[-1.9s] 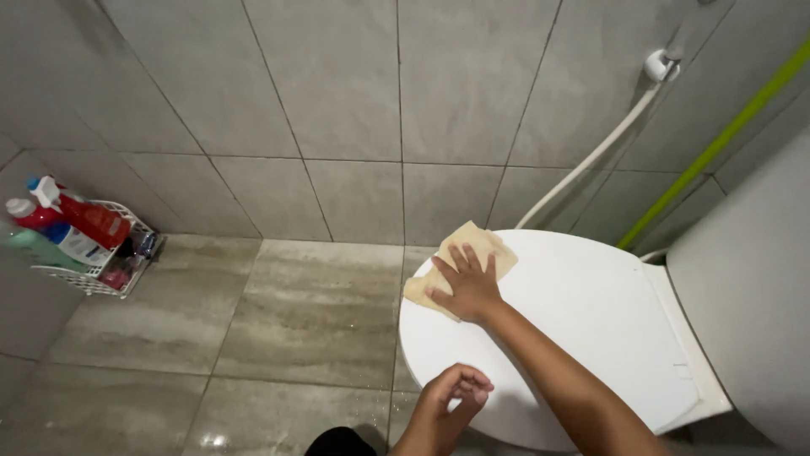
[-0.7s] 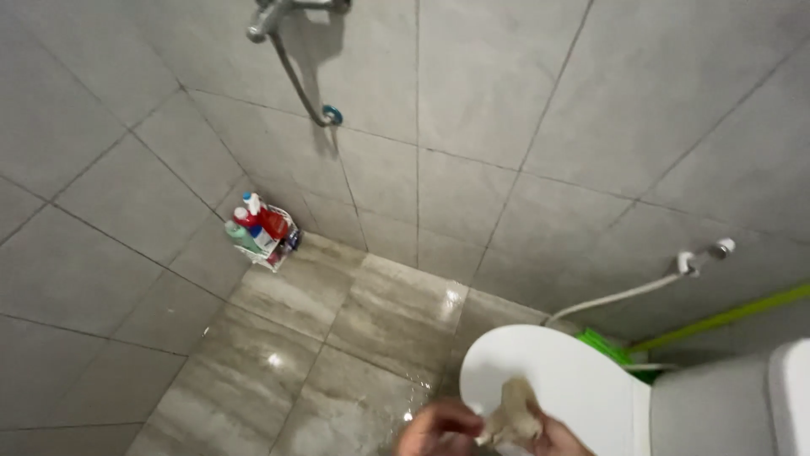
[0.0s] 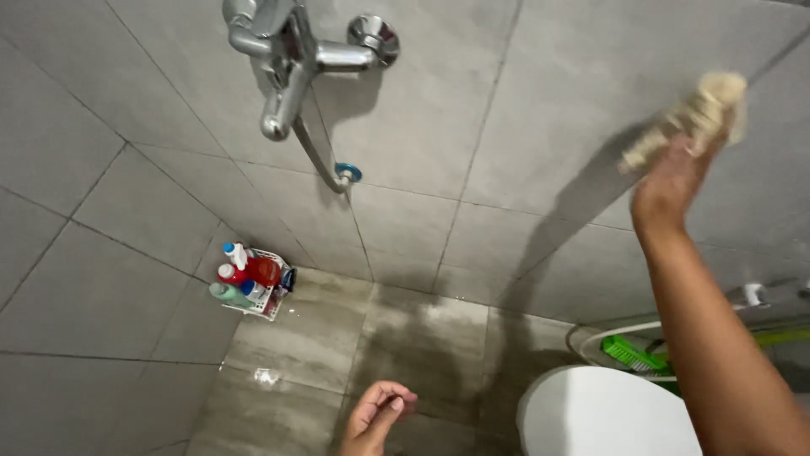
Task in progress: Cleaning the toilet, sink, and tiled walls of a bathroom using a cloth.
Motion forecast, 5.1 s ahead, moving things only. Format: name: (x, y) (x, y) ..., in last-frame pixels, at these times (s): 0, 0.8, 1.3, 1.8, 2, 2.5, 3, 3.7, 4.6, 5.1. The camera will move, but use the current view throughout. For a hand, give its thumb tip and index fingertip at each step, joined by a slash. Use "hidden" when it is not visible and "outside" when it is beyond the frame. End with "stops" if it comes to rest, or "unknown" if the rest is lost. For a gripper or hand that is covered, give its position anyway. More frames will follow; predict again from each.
beige cleaning cloth: (690, 120) (551, 221) (618, 267) (614, 261) (628, 252) (583, 263) (461, 238) (511, 161) (397, 158) (558, 151)
left hand: (399, 402)/(405, 395) (438, 324)/(445, 327) (464, 325)/(468, 328) (465, 333)/(471, 333) (449, 331)/(453, 333) (435, 321)/(440, 320) (397, 328)/(401, 329) (361, 309)/(365, 306) (359, 292)/(364, 295) (358, 305)/(363, 301)
right hand: (683, 145)/(706, 116) (517, 231)/(522, 215) (623, 264)/(608, 251) (612, 254)/(594, 246) (628, 246)/(616, 234) (574, 261)/(567, 262) (488, 236)/(475, 229) (437, 159)/(468, 142) (443, 196)/(442, 183) (517, 161)/(525, 136)

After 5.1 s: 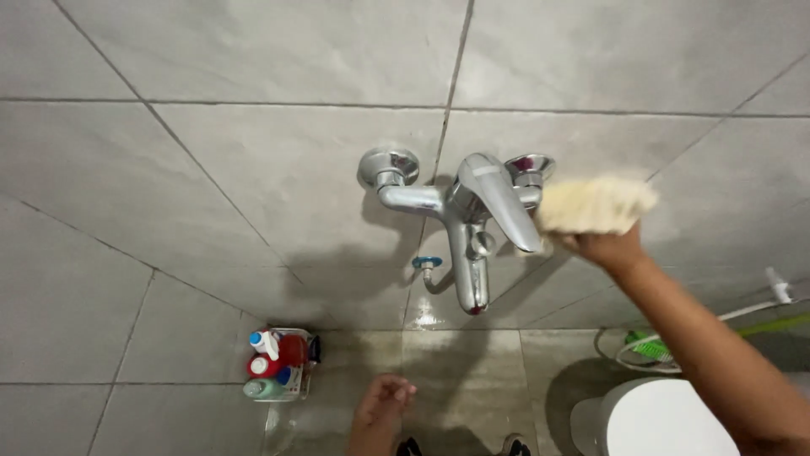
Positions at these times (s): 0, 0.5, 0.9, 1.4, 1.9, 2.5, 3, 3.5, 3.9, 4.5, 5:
beige cleaning cloth: (595, 206) (533, 174) (584, 266) (500, 199) (530, 233) (383, 52) (361, 152) (348, 210) (341, 241) (186, 169) (353, 269)
left hand: (398, 390)/(402, 383) (397, 385)/(400, 379) (393, 381)/(399, 371) (384, 385)/(390, 376) (361, 364)/(365, 357) (343, 374)/(346, 366) (345, 367)/(349, 358) (360, 386)/(363, 375) (382, 436)/(384, 432) (352, 441)/(354, 437) (347, 445)/(348, 441)
right hand: (549, 219)/(554, 192) (517, 222)/(498, 209) (587, 268)/(563, 248) (489, 181)/(462, 186) (546, 186)/(530, 173) (415, 106)/(378, 66) unknown

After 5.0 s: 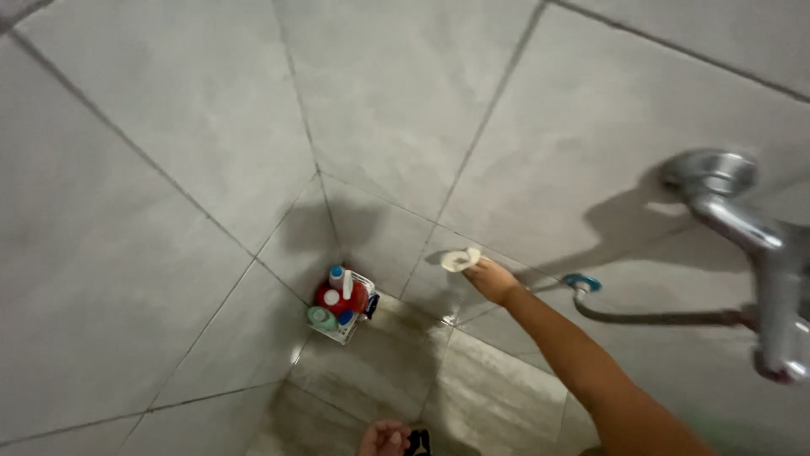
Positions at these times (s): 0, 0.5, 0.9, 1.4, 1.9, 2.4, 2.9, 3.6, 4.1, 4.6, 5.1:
beige cleaning cloth: (459, 260) (541, 349) outside outside outside outside outside outside outside outside outside
left hand: (398, 422)/(399, 418) (471, 397)/(474, 393) outside outside outside outside outside outside outside outside outside
right hand: (471, 276)/(462, 265) (571, 353)/(563, 342) outside outside outside outside outside outside outside outside outside

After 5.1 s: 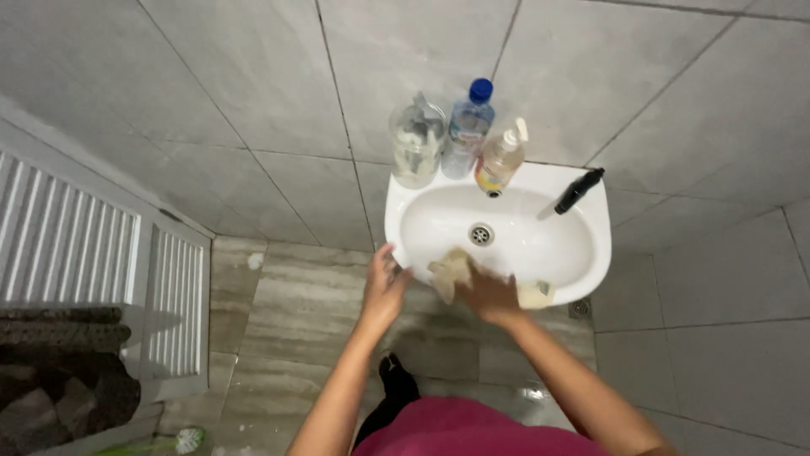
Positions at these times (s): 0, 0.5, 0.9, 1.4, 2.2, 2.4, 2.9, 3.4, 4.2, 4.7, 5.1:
beige cleaning cloth: (475, 276) (426, 257) (500, 237) (398, 268) (468, 257) (454, 284) (441, 274) (451, 287) (429, 293) (435, 318) (429, 309)
left hand: (408, 272)/(390, 246) (331, 351)/(328, 337) (327, 357)/(327, 344) (321, 346)/(325, 338) (358, 335)/(360, 324) (376, 320)/(377, 311) (416, 266)/(409, 243) (432, 274)/(429, 246) (421, 275)/(423, 265) (424, 300)/(420, 300) (417, 311)/(406, 305)
right hand: (459, 279)/(474, 256) (442, 226)/(421, 230) (538, 220)/(518, 204) (389, 285)/(385, 280) (468, 278)/(460, 263) (458, 310)/(459, 309) (432, 295)/(429, 282) (398, 296)/(402, 276) (430, 304)/(427, 274) (445, 330)/(451, 319) (448, 312)/(457, 310)

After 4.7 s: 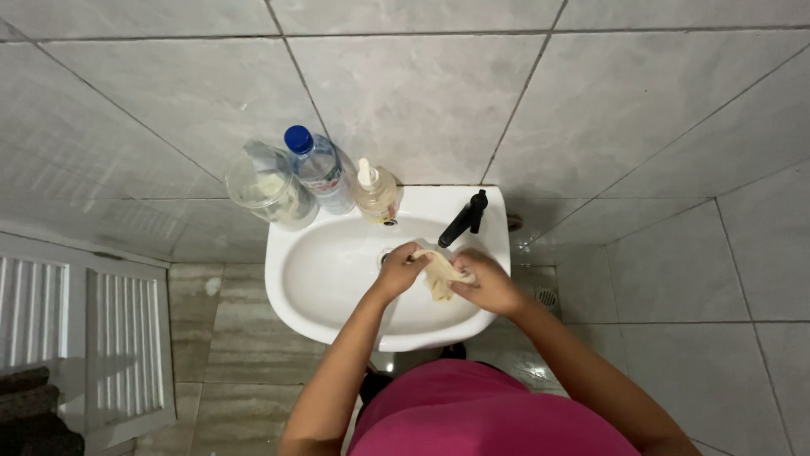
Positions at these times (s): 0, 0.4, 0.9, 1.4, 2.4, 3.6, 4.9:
beige cleaning cloth: (440, 272) (434, 262) (449, 278) (425, 269) (427, 282) (396, 258) (314, 268)
left hand: (429, 256)/(425, 257) (422, 264)/(411, 259) (422, 259)/(427, 259) (405, 251)/(420, 268) (419, 264)/(430, 270) (404, 279)/(418, 271) (323, 276)/(344, 273)
right hand: (451, 283)/(457, 271) (454, 265)/(463, 262) (454, 279)/(466, 268) (425, 255)/(429, 245) (439, 282)/(436, 278) (382, 249)/(377, 208) (309, 231)/(262, 246)

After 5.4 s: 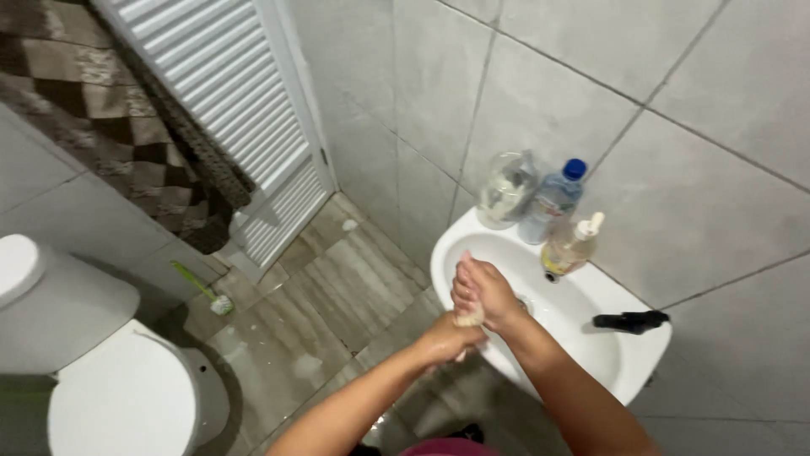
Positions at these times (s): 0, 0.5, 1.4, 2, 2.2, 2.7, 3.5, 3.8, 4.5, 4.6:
beige cleaning cloth: (470, 317) (415, 304) (259, 431) (140, 375) (124, 331) (85, 344) (70, 357) (134, 307) (75, 98) (41, 54)
left hand: (487, 333)/(480, 336) (421, 310)/(414, 312) (280, 442)/(255, 432) (128, 406)/(124, 388) (99, 360)/(103, 346) outside (40, 337)/(45, 331) (25, 363)/(26, 347) (28, 383)/(29, 374) (30, 377)/(32, 370)
right hand: (470, 253)/(471, 283) (413, 264)/(411, 280) (246, 413)/(252, 403) (142, 376)/(122, 355) (115, 323)/(120, 324) (144, 275)/(156, 273) (129, 331)/(126, 354) (132, 284)/(133, 301) (76, 105)/(70, 71) (46, 69)/(30, 29)

